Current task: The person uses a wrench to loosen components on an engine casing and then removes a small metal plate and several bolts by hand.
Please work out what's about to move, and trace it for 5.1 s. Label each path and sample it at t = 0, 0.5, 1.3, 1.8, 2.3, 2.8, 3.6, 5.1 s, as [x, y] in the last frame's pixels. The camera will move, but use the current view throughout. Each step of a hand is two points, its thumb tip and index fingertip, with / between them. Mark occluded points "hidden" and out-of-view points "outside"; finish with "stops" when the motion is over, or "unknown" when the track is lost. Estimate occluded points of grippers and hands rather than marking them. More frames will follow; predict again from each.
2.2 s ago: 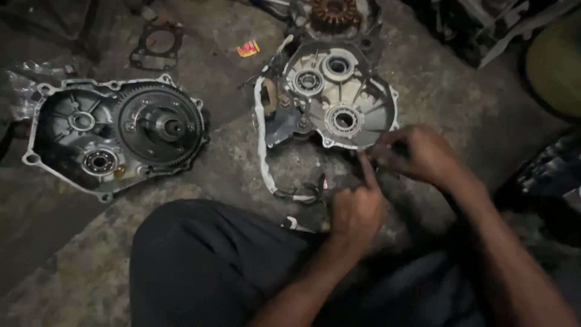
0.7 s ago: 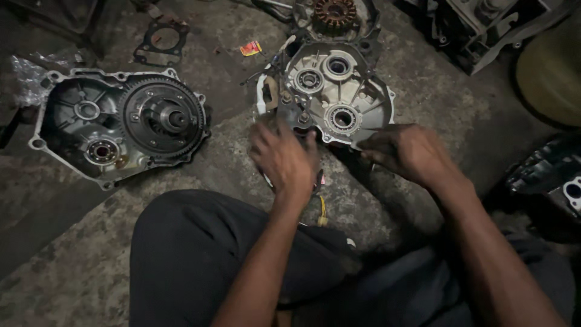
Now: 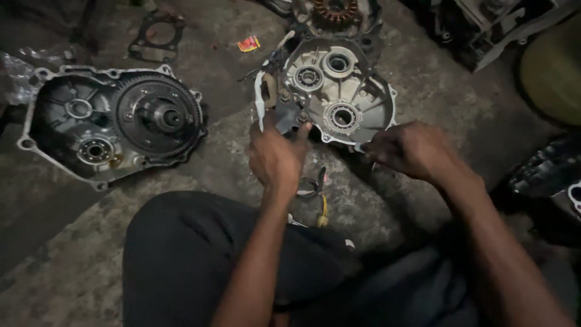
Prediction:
flat metal scraper blade: [375, 150] [362, 144] [410, 136] [413, 121] [377, 144] [368, 139] [370, 146] [408, 137]
left hand: [308, 127]/[269, 112] [313, 128]/[279, 124] [348, 163]/[349, 130] [336, 178]/[354, 133] [327, 178]/[336, 129] [333, 175]/[322, 131] [328, 173]/[322, 130] [356, 172]/[362, 130]
right hand: [378, 161]/[371, 148] [357, 152]/[351, 141] [402, 145]/[402, 130] [405, 126]/[410, 114] [374, 154]/[369, 143] [364, 145]/[363, 136] [371, 153]/[366, 145] [400, 143]/[397, 130]

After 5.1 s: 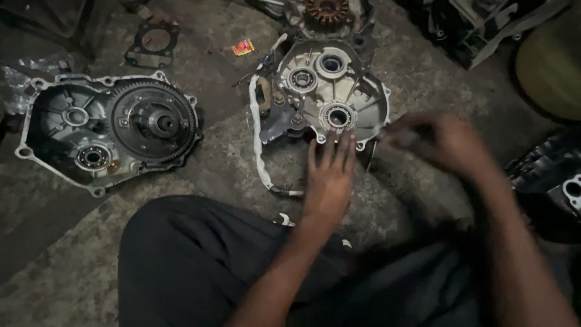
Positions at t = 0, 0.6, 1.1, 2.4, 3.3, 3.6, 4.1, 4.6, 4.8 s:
flat metal scraper blade: [399, 138] [374, 149] [406, 120] [390, 138] [387, 141] [377, 146] [419, 133] [406, 135] [412, 128]
left hand: [350, 174]/[354, 132] [322, 188]/[332, 134] [339, 184]/[348, 138] [341, 168]/[354, 138] [340, 168]/[353, 138] [339, 164]/[351, 136] [361, 147]/[352, 140] [363, 127]/[350, 132] [363, 129]/[350, 136]
right hand: [392, 144]/[389, 131] [373, 159]/[369, 144] [396, 126]/[403, 114] [386, 151]/[385, 134] [386, 147]/[381, 139] [387, 145]/[388, 138] [403, 134]/[412, 128] [376, 136]/[395, 127] [383, 127]/[399, 120]

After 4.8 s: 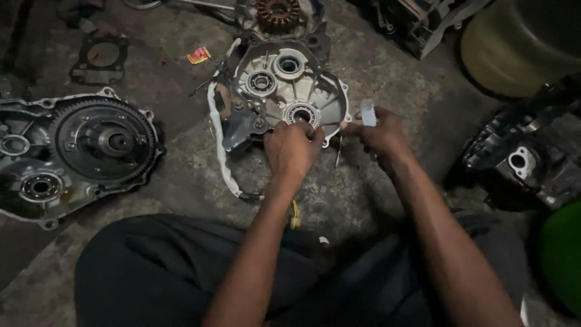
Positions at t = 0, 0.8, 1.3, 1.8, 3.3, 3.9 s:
flat metal scraper blade: [370, 124] [387, 113] [401, 102] [402, 101] [387, 87] [355, 90]
left hand: [323, 130]/[312, 138] [334, 148]/[334, 133] [340, 154]/[346, 131] [342, 145]/[348, 117] [340, 126]/[354, 98] [337, 130]/[352, 99]
right hand: [342, 126]/[358, 118] [368, 103]/[375, 109] [383, 90]/[389, 93] [384, 88]/[388, 93] [393, 74]/[383, 91] [354, 87]/[356, 74]

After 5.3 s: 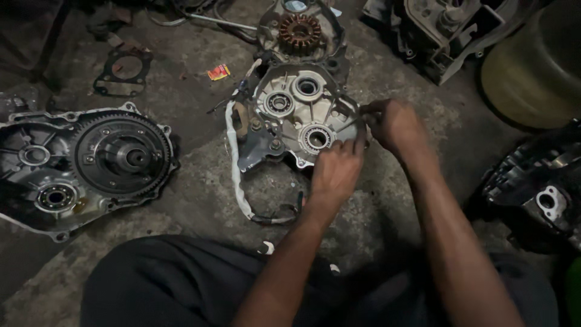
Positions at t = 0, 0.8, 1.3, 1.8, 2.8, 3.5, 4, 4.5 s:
flat metal scraper blade: [360, 123] [362, 124] [361, 124] [360, 122] [363, 124] [361, 123] [360, 121] [377, 108]
left hand: [348, 165]/[357, 131] [353, 168]/[356, 150] [351, 165]/[356, 148] [354, 171]/[355, 152] [351, 165]/[357, 150] [351, 170]/[354, 152] [349, 169]/[356, 146] [350, 167]/[356, 144]
right hand: [368, 118]/[365, 109] [362, 114]/[367, 109] [366, 114]/[367, 110] [367, 115]/[372, 108] [363, 114]/[368, 106] [366, 112]/[370, 107] [364, 109]/[371, 103] [374, 111]/[377, 106]

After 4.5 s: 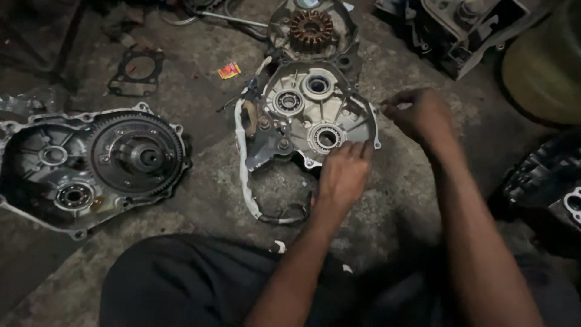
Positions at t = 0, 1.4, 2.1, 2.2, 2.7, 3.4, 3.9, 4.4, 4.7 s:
flat metal scraper blade: [389, 108] [358, 163] [369, 126] [374, 120] [360, 136] [351, 134] [355, 136] stops
left hand: [360, 167]/[366, 144] [338, 167]/[344, 159] [340, 145]/[340, 139] [346, 145]/[345, 139] [347, 162]/[348, 156] [340, 165]/[340, 160] stops
right hand: [385, 111]/[388, 106] [367, 169]/[360, 160] [367, 135]/[380, 114] [359, 143]/[365, 132] [356, 159]/[370, 155] [350, 162]/[363, 159] [352, 161]/[368, 160] [351, 160]/[370, 157] [351, 162]/[365, 158]

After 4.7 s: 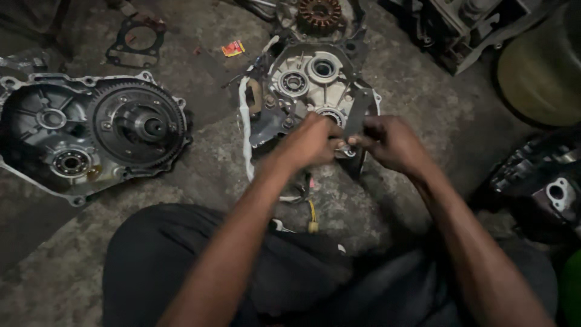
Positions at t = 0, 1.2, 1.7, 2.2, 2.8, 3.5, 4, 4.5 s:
flat metal scraper blade: [357, 116] [383, 97] [360, 112] [356, 118] [347, 119] [350, 113] [349, 115] [346, 124]
left hand: [341, 144]/[342, 139] [348, 140]/[345, 138] [348, 138]/[345, 132] [347, 142]/[340, 138] [345, 142]/[341, 132] [347, 144]/[345, 128] [344, 144]/[339, 126] [338, 137]/[342, 118]
right hand: [351, 142]/[365, 138] [373, 115]/[378, 112] [354, 141]/[356, 138] [355, 144]/[361, 135] [355, 143]/[356, 134] [354, 144]/[358, 136] [354, 143]/[352, 130] [353, 141]/[350, 127]

